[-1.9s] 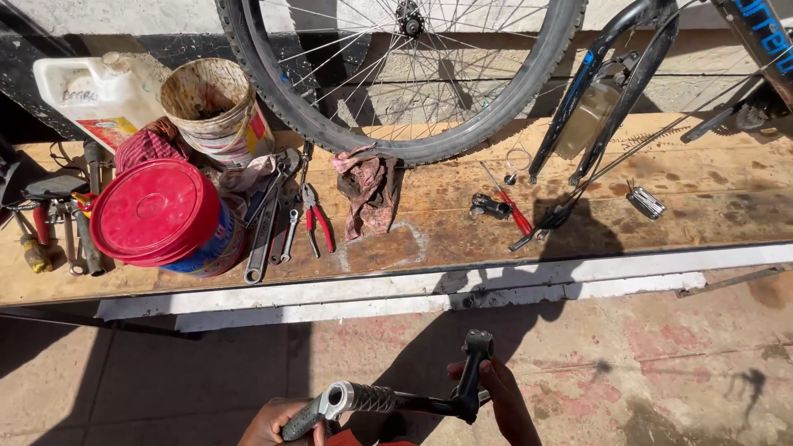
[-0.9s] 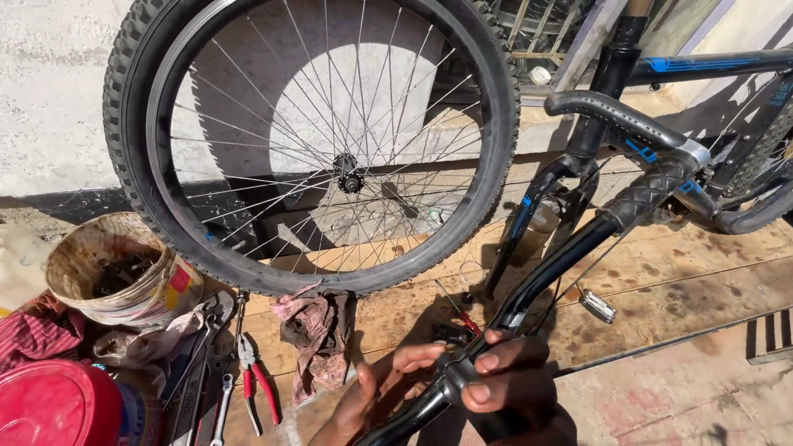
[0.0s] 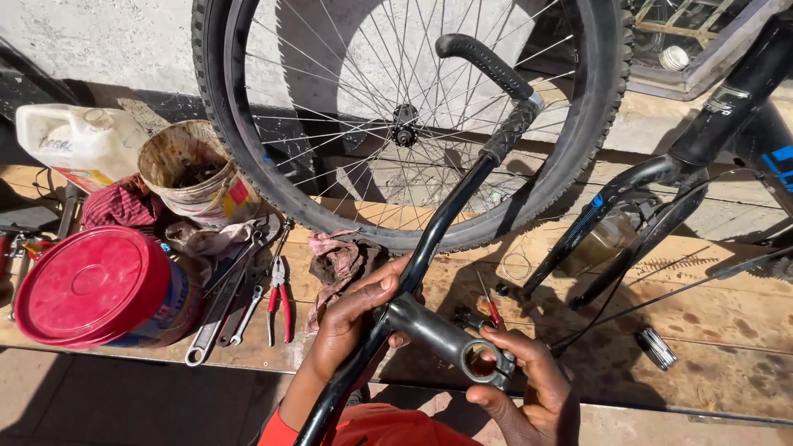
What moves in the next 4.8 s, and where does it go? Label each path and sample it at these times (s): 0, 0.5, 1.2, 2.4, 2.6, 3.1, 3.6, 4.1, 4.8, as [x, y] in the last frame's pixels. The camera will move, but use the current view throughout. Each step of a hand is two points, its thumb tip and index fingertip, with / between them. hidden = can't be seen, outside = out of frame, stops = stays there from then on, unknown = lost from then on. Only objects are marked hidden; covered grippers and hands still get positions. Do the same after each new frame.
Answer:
black bicycle handlebar with bar ends: [396, 312] [414, 304] [400, 277] [383, 288] [380, 283] [363, 284] [365, 277] [373, 311] [387, 327]
left hand: [389, 280]/[422, 255] [397, 268]/[448, 251] [385, 242]/[418, 238] [352, 281]/[392, 262] [385, 297]/[409, 285] [398, 296]/[384, 279] [403, 290]/[388, 270] [404, 326]/[398, 303] [412, 331]/[418, 313]
right hand: [474, 390]/[496, 329] [483, 383]/[500, 322] [455, 346]/[471, 298] [403, 326]/[415, 300] [401, 319]/[413, 303] [452, 344]/[460, 332] [554, 379]/[563, 366] [559, 370]/[536, 358] [541, 391]/[538, 381]

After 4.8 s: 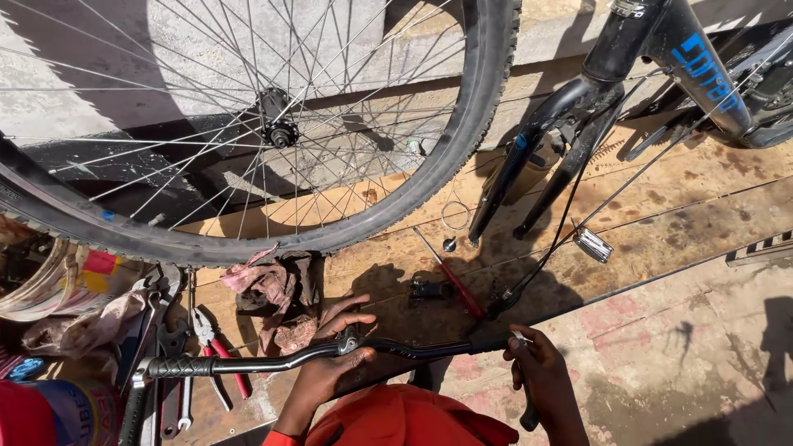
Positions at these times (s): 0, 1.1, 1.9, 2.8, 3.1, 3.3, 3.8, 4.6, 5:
black bicycle handlebar with bar ends: [349, 343] [351, 340] [293, 372] [276, 367] [283, 359] [286, 365] [328, 364] [270, 443] [269, 428]
brake and shift lever with cables: [501, 304] [501, 304] [506, 323] [552, 362] [543, 350] [539, 326] [497, 288] [473, 261] [481, 271]
left hand: [377, 347]/[377, 322] [343, 325]/[354, 324] [272, 355]/[275, 338] [253, 347]/[297, 368] [275, 333]/[294, 374] [292, 335]/[294, 383] [336, 343]/[337, 327] [294, 428]/[279, 398] [309, 404]/[275, 390]
right hand: [516, 338]/[510, 326] [531, 304]/[539, 291] [484, 330]/[503, 319] [553, 391]/[550, 326] [554, 381]/[548, 330] [546, 360]/[546, 306] [482, 329]/[500, 246] [468, 286]/[488, 238] [476, 286]/[495, 259]

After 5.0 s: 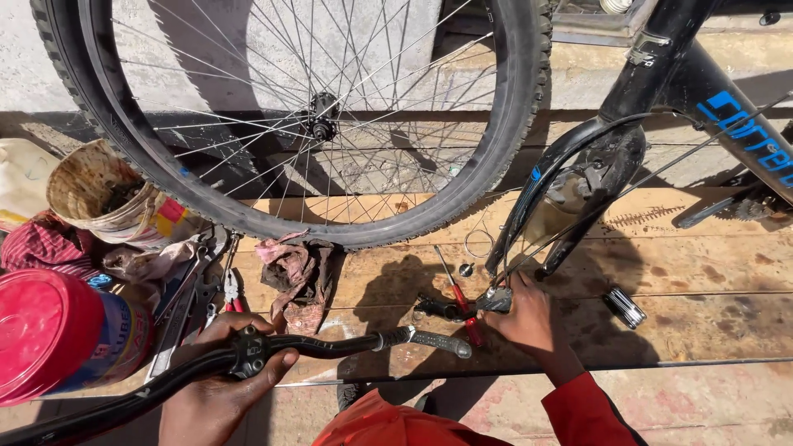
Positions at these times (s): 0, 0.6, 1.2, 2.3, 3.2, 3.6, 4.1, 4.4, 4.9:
black bicycle handlebar with bar ends: [248, 353] [293, 312] [247, 283] [269, 304] stops
brake and shift lever with cables: [494, 300] [538, 314] stops
folding hex key multi-tool: [624, 307] [624, 307] [622, 301] [484, 365] [423, 348] [462, 386] [419, 356] [358, 305] [397, 297]
short black bicycle stem: [437, 307] [437, 307] [437, 307] [437, 307] [405, 303] [411, 293] [386, 274] [348, 242] [377, 237]
left hand: [290, 356]/[266, 336] [315, 325]/[308, 302] [270, 293]/[258, 297] [285, 317]/[255, 317] [418, 341]/[414, 310] [412, 275]/[429, 295] [371, 243]/[410, 268] [330, 202]/[348, 254] [354, 190]/[394, 237]
right hand: [486, 314]/[510, 291] [552, 333]/[557, 304] [612, 312]/[645, 295] [467, 363]/[474, 343] [409, 342]/[423, 319] [451, 389]/[457, 348] [402, 349]/[393, 325] [345, 301]/[339, 287] [379, 293]/[373, 282]

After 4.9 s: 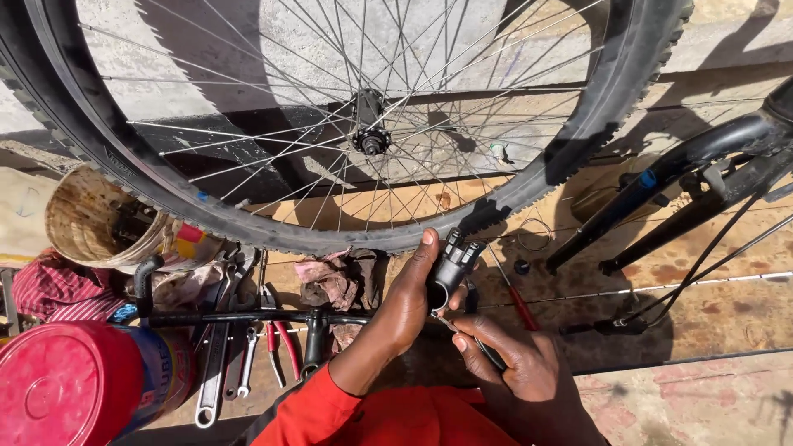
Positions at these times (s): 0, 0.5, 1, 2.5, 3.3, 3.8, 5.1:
folding hex key multi-tool: [488, 352] [477, 349] [479, 366] [471, 373] [461, 384] [459, 369] [521, 362]
short black bicycle stem: [450, 273] [443, 279] [430, 286] [424, 298] [441, 305] [443, 307] [399, 299]
left hand: [428, 230]/[476, 278] [407, 246]/[444, 318] [395, 267]/[409, 249] [378, 274]/[430, 329] [396, 285]/[402, 324] [407, 288]/[427, 330] [400, 295]/[425, 272]
right hand: [461, 344]/[450, 328] [467, 353]/[479, 322] [472, 387]/[489, 337] [474, 345]/[465, 330] [455, 367]/[456, 360] [450, 385]/[440, 367] [508, 351]/[501, 357]

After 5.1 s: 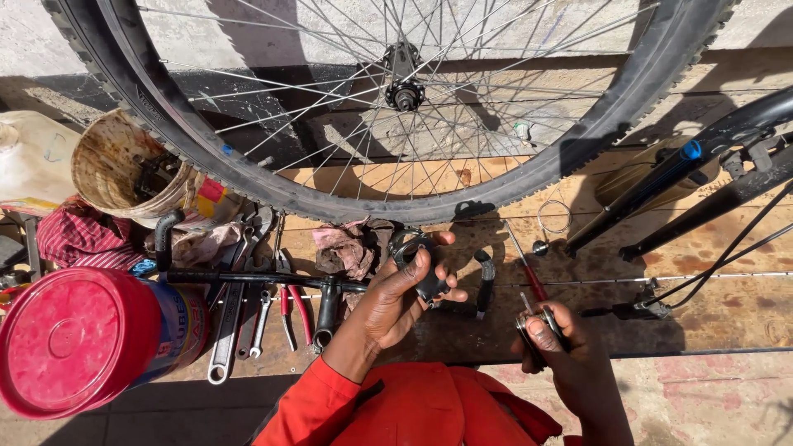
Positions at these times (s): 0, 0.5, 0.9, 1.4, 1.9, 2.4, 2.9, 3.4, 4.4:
folding hex key multi-tool: [541, 334] [494, 328] [489, 325] [489, 326] [489, 340] [481, 359] [483, 361] [479, 343] [485, 345]
short black bicycle stem: [420, 266] [447, 264] [443, 262] [449, 271] [441, 272] [457, 276] [462, 279] [467, 277] [469, 276]
left hand: [427, 254]/[451, 236] [437, 246]/[455, 243] [430, 243]/[462, 248] [438, 251]/[445, 244] [421, 246]/[464, 249] [477, 293]/[473, 268] [475, 296]/[468, 260] [482, 292]/[470, 261] [487, 290]/[485, 265]
right hand: [528, 323]/[521, 329] [468, 325]/[467, 325] [465, 324]/[467, 324] [470, 335]/[467, 295] [467, 360]/[482, 321] [474, 341]/[466, 349] [471, 342]/[461, 342] [458, 358]/[474, 315] [455, 353]/[460, 323]

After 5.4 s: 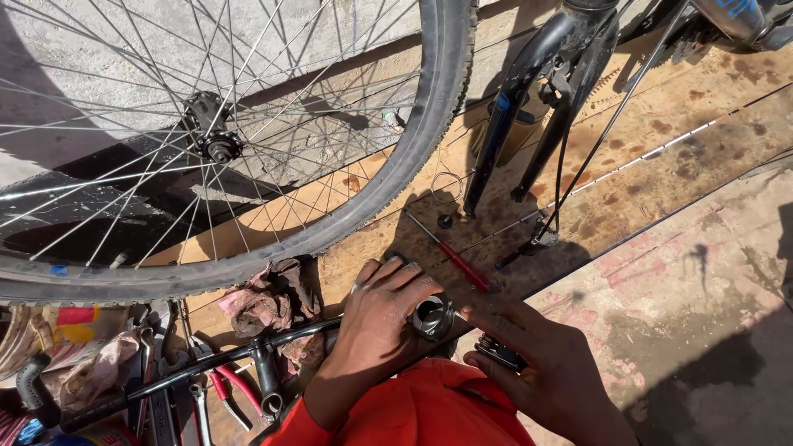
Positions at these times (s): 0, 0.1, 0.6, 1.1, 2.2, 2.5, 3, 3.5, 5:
folding hex key multi-tool: [501, 353] [506, 356] [508, 330] [513, 364] [507, 356] [501, 339] [489, 345] [492, 334] [502, 325]
short black bicycle stem: [430, 315] [433, 314] [435, 325] [450, 336] [436, 323] [434, 320] [430, 324] [428, 325] [434, 333]
left hand: [398, 325]/[434, 294] [405, 323]/[436, 293] [406, 325]/[445, 305] [436, 329]/[460, 315] [412, 320]/[437, 292] [428, 325]/[428, 313] [444, 338]/[455, 312] [403, 304]/[440, 302] [448, 369]/[440, 309]
right hand: [470, 358]/[463, 312] [474, 360]/[469, 315] [495, 349]/[468, 319] [483, 371]/[472, 324] [500, 325]/[472, 322] [468, 365]/[485, 320] [485, 316]/[467, 320] [479, 333]/[476, 348] [489, 337]/[483, 308]

